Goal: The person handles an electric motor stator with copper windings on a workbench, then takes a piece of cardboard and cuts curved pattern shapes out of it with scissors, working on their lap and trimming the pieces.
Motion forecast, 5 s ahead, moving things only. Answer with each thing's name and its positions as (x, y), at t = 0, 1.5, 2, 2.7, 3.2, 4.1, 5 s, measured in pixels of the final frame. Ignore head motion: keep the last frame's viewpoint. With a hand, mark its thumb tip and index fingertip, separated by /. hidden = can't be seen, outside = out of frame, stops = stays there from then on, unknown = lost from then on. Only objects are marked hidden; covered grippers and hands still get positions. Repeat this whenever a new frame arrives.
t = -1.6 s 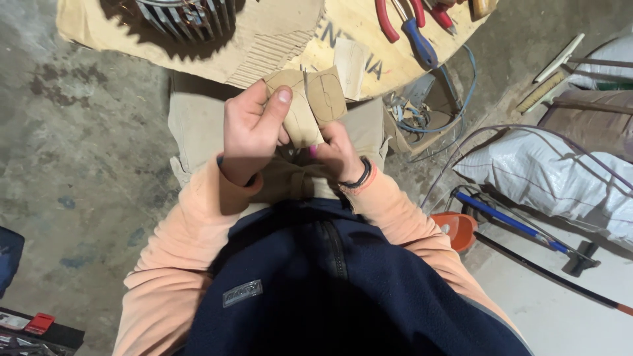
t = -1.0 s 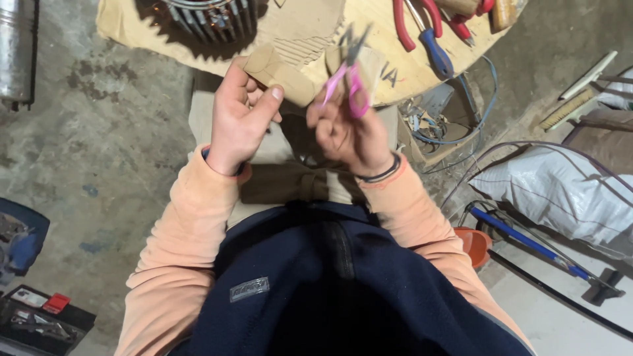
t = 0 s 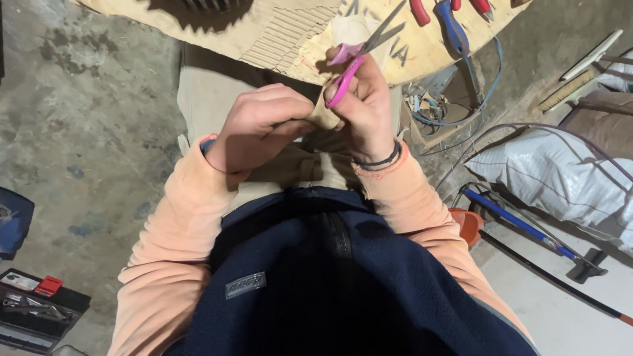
pink-handled scissors: (360, 53) (323, 127) (323, 123) (320, 122) (325, 112) (316, 100) (381, 84)
long marked cardboard strip: (324, 109) (277, 97) (287, 97) (287, 97) (297, 90) (289, 74) (259, 86)
small cardboard offcut: hidden hidden hidden hidden hidden (328, 65) (320, 45)
left hand: (308, 129)/(312, 116) (300, 102)/(304, 105) (307, 100)/(313, 100) (306, 99)/(306, 108) (315, 95)/(315, 105) (305, 81)/(317, 89) (285, 95)/(285, 104)
right hand: (332, 92)/(337, 53) (320, 147)/(322, 132) (319, 146)/(312, 131) (315, 146)/(313, 136) (314, 138)/(316, 134) (311, 124)/(308, 126) (348, 104)/(349, 83)

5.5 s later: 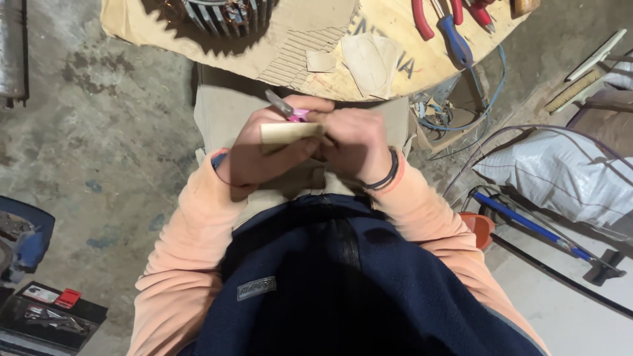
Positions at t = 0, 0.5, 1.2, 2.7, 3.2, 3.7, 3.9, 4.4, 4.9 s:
pink-handled scissors: (292, 112) (279, 120) (278, 120) (361, 129) (362, 129) (334, 143) (329, 151) stops
long marked cardboard strip: (291, 133) (283, 141) (283, 141) (323, 137) (336, 121) (298, 96) (303, 102) stops
small cardboard offcut: (320, 61) (324, 51) outside hidden hidden hidden hidden hidden hidden
left hand: (312, 146)/(322, 137) (302, 150)/(310, 144) (303, 149)/(309, 139) (329, 166)/(334, 157) (322, 133)/(324, 130) (297, 113)/(286, 124) (300, 121)/(292, 125) stops
right hand: (320, 136)/(312, 122) (326, 68)/(321, 46) (387, 9)/(384, 1) (347, 154)/(355, 109) (343, 140)/(357, 108) (335, 166)/(325, 150) (332, 180)/(316, 155) (339, 178)/(325, 162) (331, 170)/(316, 149)

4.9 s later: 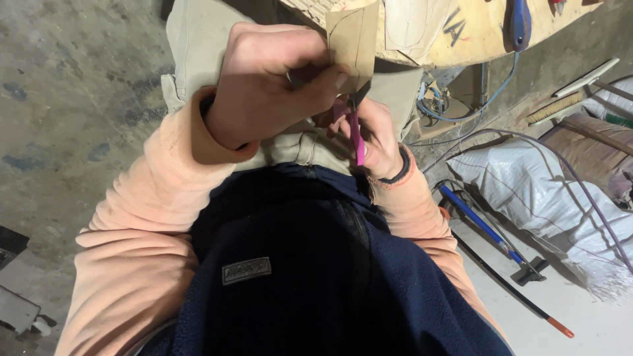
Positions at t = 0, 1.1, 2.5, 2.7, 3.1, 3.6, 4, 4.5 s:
pink-handled scissors: (354, 116) (351, 109) (395, 94) (400, 96) (401, 199) (402, 211) (378, 187) (391, 146)
long marked cardboard strip: (352, 46) (346, 32) hidden hidden outside stops
rounded cardboard piece with oval outline: (408, 22) (408, 22) (408, 22) (408, 22) outside outside outside (417, 1)
rectangular cardboard piece with oval outline: (433, 30) (433, 30) (433, 30) (433, 30) (433, 30) (433, 30) (433, 30) (437, 43)
left hand: (342, 72)/(325, 76) (337, 47)/(318, 54) outside outside (470, 8)/outside (473, 116)/(523, 99) (393, 19)/outside (406, 48)/(429, 42)
right hand: (354, 142)/(331, 110) (346, 139)/(335, 113) (385, 116)/(383, 109) (390, 120)/(390, 109) (394, 215)/(394, 189) (420, 227)/(395, 205) (391, 202)/(365, 183) (379, 161)/(371, 153)

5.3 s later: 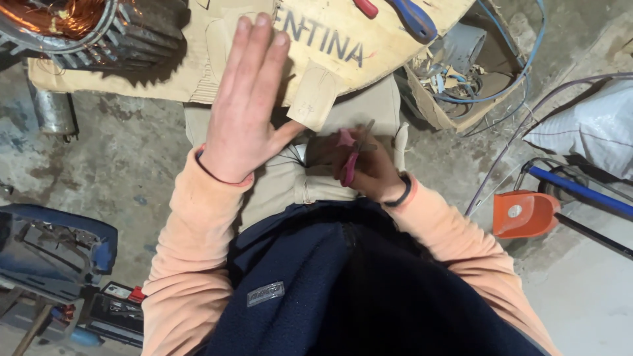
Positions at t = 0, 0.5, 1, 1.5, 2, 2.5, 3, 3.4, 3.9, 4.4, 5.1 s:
pink-handled scissors: (354, 151) (383, 143) (363, 131) (336, 132) (318, 170) (322, 166) (320, 171) (322, 176) (323, 167) stops
rounded cardboard piece with oval outline: (287, 93) (284, 96) (326, 118) (263, 127) (275, 127) (277, 126) (280, 131) (286, 135) (279, 130) (283, 127) (284, 128)
left hand: (305, 122)/(284, 37) (287, 152)/(269, 87) (277, 171)/(269, 137) (267, 143)/(265, 144) (273, 148)/(276, 151) (276, 146)/(276, 154) (280, 154)/(282, 157) (284, 158)/(285, 166) (279, 153)/(282, 160) stops
right hand: (342, 177)/(335, 141) (354, 149)/(376, 115) (341, 129)/(356, 96) (328, 162)/(323, 146) (311, 191)/(300, 162) (313, 190)/(312, 170) (309, 194)/(305, 169) (311, 191)/(306, 171) (312, 187)/(308, 169) (317, 189)/(314, 165) (318, 183)/(317, 172)

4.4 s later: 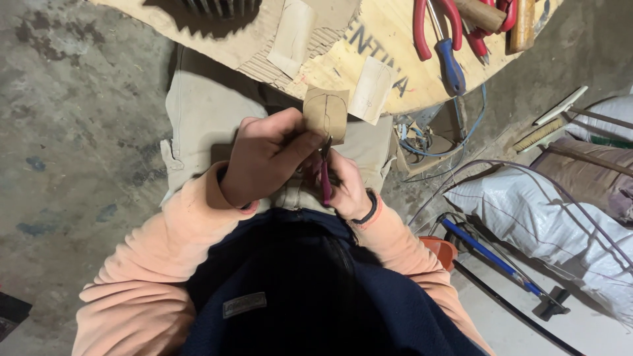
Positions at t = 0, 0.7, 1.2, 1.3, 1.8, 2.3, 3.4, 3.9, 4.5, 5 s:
rounded cardboard piece with oval outline: (325, 115) (327, 116) (331, 120) (331, 120) (328, 119) (323, 122) (332, 128) (333, 125) (331, 126) (328, 128)
left hand: (317, 137)/(312, 143) (320, 136)/(310, 144) (324, 140)/(314, 148) (323, 139)/(312, 149) (319, 139)/(306, 148) (310, 142)/(296, 151) (324, 151)/(318, 159) (327, 150)/(323, 159) (326, 153)/(328, 157) (323, 150)/(315, 157)
right hand: (318, 188)/(310, 165) (318, 183)/(313, 172) (323, 187)/(317, 174) (323, 187)/(313, 171) (319, 186)/(313, 172) (318, 186)/(313, 178) (330, 184)/(311, 171) (331, 182)/(321, 178) (329, 181)/(317, 178) (323, 181)/(314, 175)

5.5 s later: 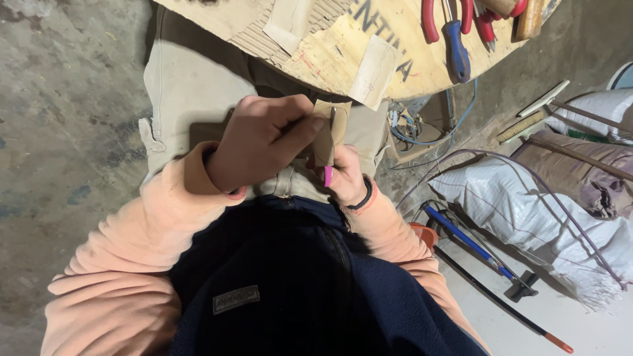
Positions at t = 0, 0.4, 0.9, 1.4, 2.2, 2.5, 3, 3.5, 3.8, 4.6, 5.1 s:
pink-handled scissors: (328, 166) (328, 165) (317, 136) (325, 145) (332, 140) (345, 144) (371, 145) (335, 147) (302, 155) stops
rounded cardboard piece with oval outline: (329, 129) (329, 126) (303, 47) (319, 4) stops
rectangular cardboard piece with oval outline: (375, 72) (375, 72) (375, 72) (375, 72) (375, 72) (377, 68) (349, 113) (303, 100) (294, 88) (296, 99) (294, 100)
narrow cardboard half piece: hidden hidden (348, 85) (349, 57) (319, 33) stops
left hand: (319, 121)/(316, 125) (317, 116)/(316, 117) (310, 57)/(292, 72) (348, 95)/(359, 66) (313, 70)/(334, 60) (345, 90)/(370, 83) (329, 151)/(353, 145) (297, 114)/(302, 101) (283, 102)/(295, 92) (286, 110)/(267, 119) (284, 112)/(264, 119)
right hand: (324, 173)/(315, 165) (325, 168)/(312, 153) (314, 157)/(310, 159) (324, 164)/(315, 159) (330, 159)/(322, 153) (337, 154)/(331, 145) (336, 145)/(366, 119) (324, 164)/(326, 138) (302, 183)/(292, 155) (302, 175)/(298, 159) (298, 174)/(299, 165)

